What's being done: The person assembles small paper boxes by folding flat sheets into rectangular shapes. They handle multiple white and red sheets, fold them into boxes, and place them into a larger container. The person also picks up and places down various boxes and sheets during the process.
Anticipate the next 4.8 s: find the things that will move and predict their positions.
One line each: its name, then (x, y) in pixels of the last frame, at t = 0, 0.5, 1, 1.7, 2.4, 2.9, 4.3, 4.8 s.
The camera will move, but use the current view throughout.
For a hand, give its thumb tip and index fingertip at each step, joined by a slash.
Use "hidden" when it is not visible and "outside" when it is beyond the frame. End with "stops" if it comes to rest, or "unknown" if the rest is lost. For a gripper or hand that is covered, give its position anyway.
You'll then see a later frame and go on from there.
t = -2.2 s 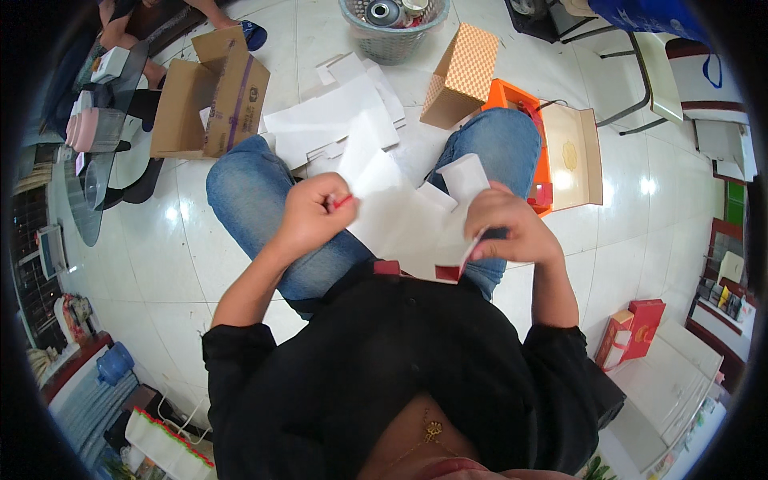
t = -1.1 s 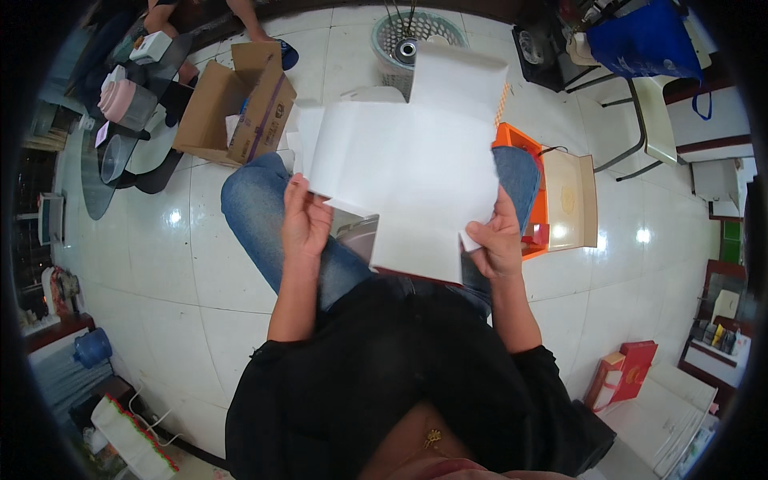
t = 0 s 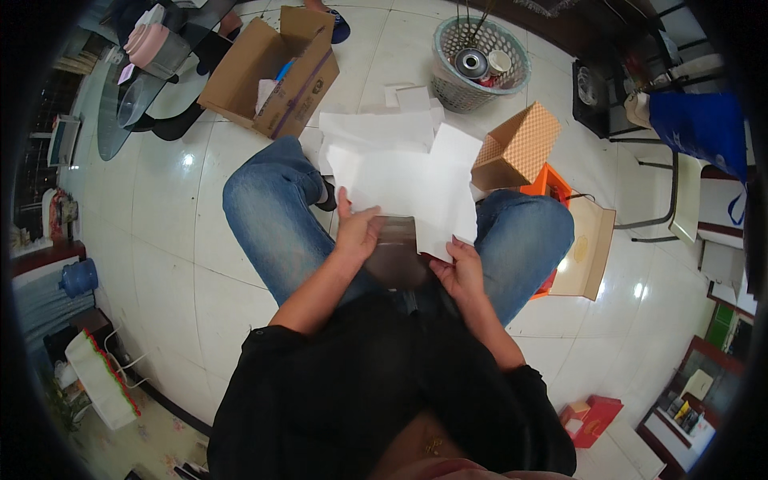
red paper box with white inside: (406, 182) (401, 143) (397, 139) (388, 137) stops
red paper box with white inside: (547, 282) hidden hidden hidden (546, 272) (609, 249) (430, 247) (443, 260)
left hand: (378, 209)/(345, 188) (385, 171)/(365, 151) (383, 164)/(368, 141) (367, 173)/(363, 163) (380, 200)/(378, 192) (414, 181)/(413, 173) (410, 264)/(424, 204) (423, 289)/(454, 237)
right hand: (446, 243)/(445, 233) (440, 196)/(450, 181) (430, 189)/(433, 181) (524, 195)/(515, 181) (524, 276)/(547, 272) (580, 280)/(596, 266) (435, 264)/(457, 218) (472, 219)/(470, 216)

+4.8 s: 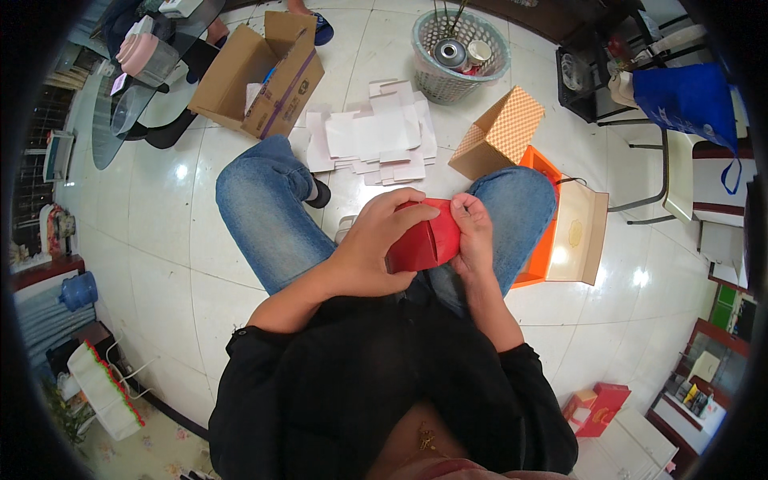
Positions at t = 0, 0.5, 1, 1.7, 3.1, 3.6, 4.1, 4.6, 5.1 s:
red paper box with white inside: (425, 236) (418, 214) (421, 226) (461, 199) (412, 210) (397, 237) (415, 226) (395, 253) (391, 220)
left hand: (409, 269)/(435, 212) (390, 239)/(424, 221) (387, 238)/(401, 221) (341, 202)/(342, 184) (402, 229)/(396, 180) (377, 201)/(383, 169) (394, 242)/(402, 220) (391, 239)/(396, 219) (386, 204)/(391, 192)
right hand: (456, 200)/(455, 197) (450, 197)/(452, 199) (460, 205)/(462, 206) (507, 204)/(507, 204) (414, 224)/(452, 160) (434, 222)/(422, 198) (460, 205)/(441, 178) (407, 256)/(408, 231) (425, 259)/(436, 245)

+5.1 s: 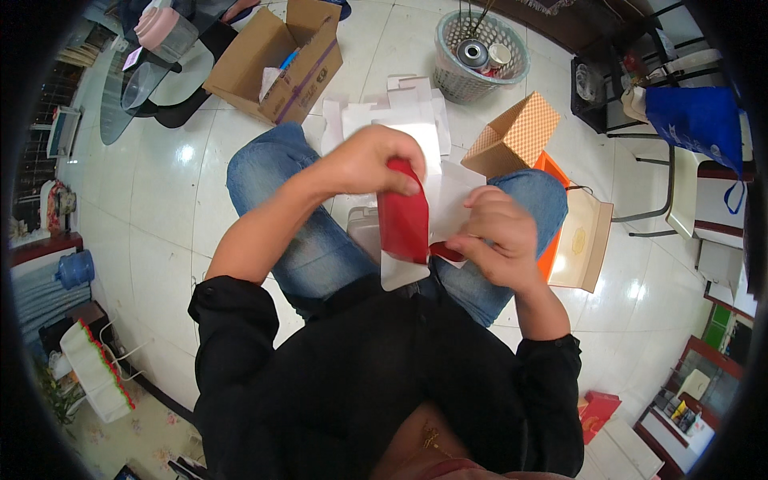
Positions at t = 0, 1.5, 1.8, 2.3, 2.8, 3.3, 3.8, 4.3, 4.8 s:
red paper box with white inside: (418, 210) (395, 173) (421, 136) (411, 157) (414, 183) (421, 135) (387, 126) stops
left hand: (412, 194)/(418, 182) (313, 136)/(328, 113) (371, 167)/(385, 159) (379, 161)/(379, 162) (349, 142)/(342, 140) (400, 153)/(409, 159) (374, 144)/(378, 149) (386, 170)/(386, 169) (374, 197)/(375, 194)
right hand: (449, 250)/(461, 237) (477, 207)/(477, 176) (465, 189)/(480, 173) (455, 201)/(479, 177) (475, 155)/(470, 156) (500, 138)/(487, 140) (491, 152)/(473, 156) (500, 158)/(489, 152) (553, 241)/(556, 246)

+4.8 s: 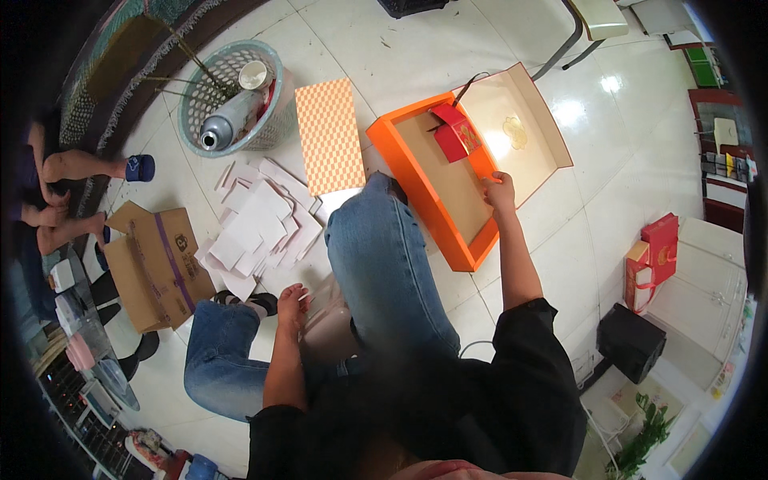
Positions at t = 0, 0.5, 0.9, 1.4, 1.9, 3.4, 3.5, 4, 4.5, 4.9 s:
red paper box with white inside: (455, 133) (447, 119) (463, 169) (441, 189) (255, 385) (243, 464) (225, 414) (247, 404) (224, 375) (233, 351)
left hand: (300, 288)/(300, 284) (311, 299)/(311, 295) (316, 294)/(317, 291) (294, 278)/(287, 261) (280, 371)/(262, 369) (215, 416)/(214, 415) (212, 377)/(210, 369) (246, 363)/(258, 333) (273, 388)/(243, 343) (285, 381)/(255, 342)
right hand: (482, 175)/(491, 171) (442, 129)/(464, 120) (473, 160)/(476, 157) (502, 190)/(488, 174) (275, 314)/(278, 307) (316, 404)/(316, 397) (314, 384)/(308, 384) (320, 399)/(308, 407) (320, 318)/(291, 316) (297, 300)/(298, 287)

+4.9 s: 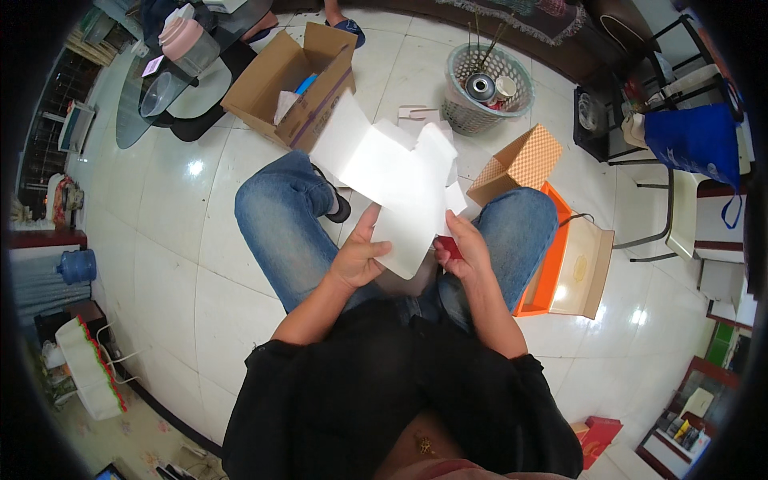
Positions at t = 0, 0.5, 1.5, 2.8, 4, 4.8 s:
red paper box with white inside: (398, 180) (401, 186) (408, 194) (406, 224) (661, 298) (491, 216)
left hand: (393, 247)/(395, 200) (403, 261)/(405, 245) (377, 216)/(402, 206) (368, 187)/(363, 191) (354, 160)/(358, 159) (363, 172)/(366, 172)
right hand: (449, 211)/(443, 208) (465, 201)/(449, 204) (467, 201)/(440, 202) (465, 221)/(464, 201) (633, 227)/(636, 236) (520, 204)/(515, 189)

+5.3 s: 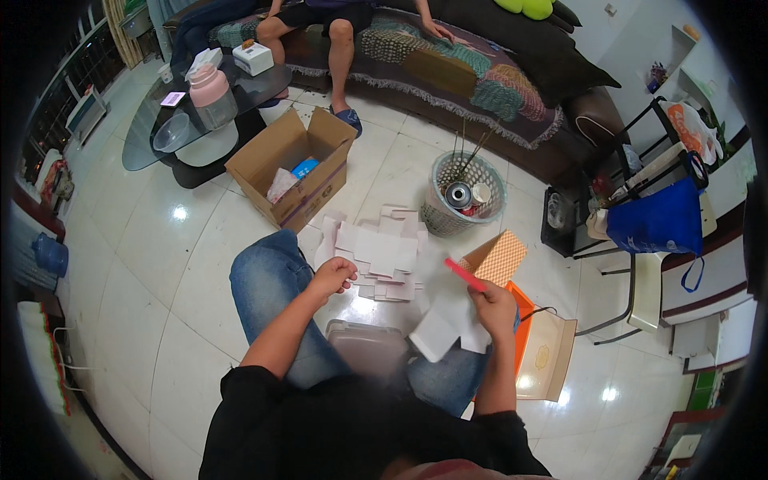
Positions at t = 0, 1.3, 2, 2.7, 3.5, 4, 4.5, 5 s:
red paper box with white inside: (454, 310) (405, 272) (367, 278) (363, 260) (354, 248) stops
orange checkered box: (494, 260) (494, 260) (494, 260) (494, 260) (500, 263) (486, 268) (477, 295) (373, 337)
left hand: (351, 270)/(354, 270) (369, 286)/(375, 287) (351, 293)/(355, 296) (356, 295)/(355, 291) (369, 311)/(367, 307) (380, 301)/(382, 300) (385, 289)/(387, 251) (294, 293)/(298, 240)
right hand: (472, 295)/(479, 280) (444, 288)/(448, 283) (460, 274)/(451, 286) (452, 288)/(447, 295) (498, 259)/(527, 247) (500, 264)/(535, 247) (541, 337)/(557, 305) (464, 352)/(466, 319)

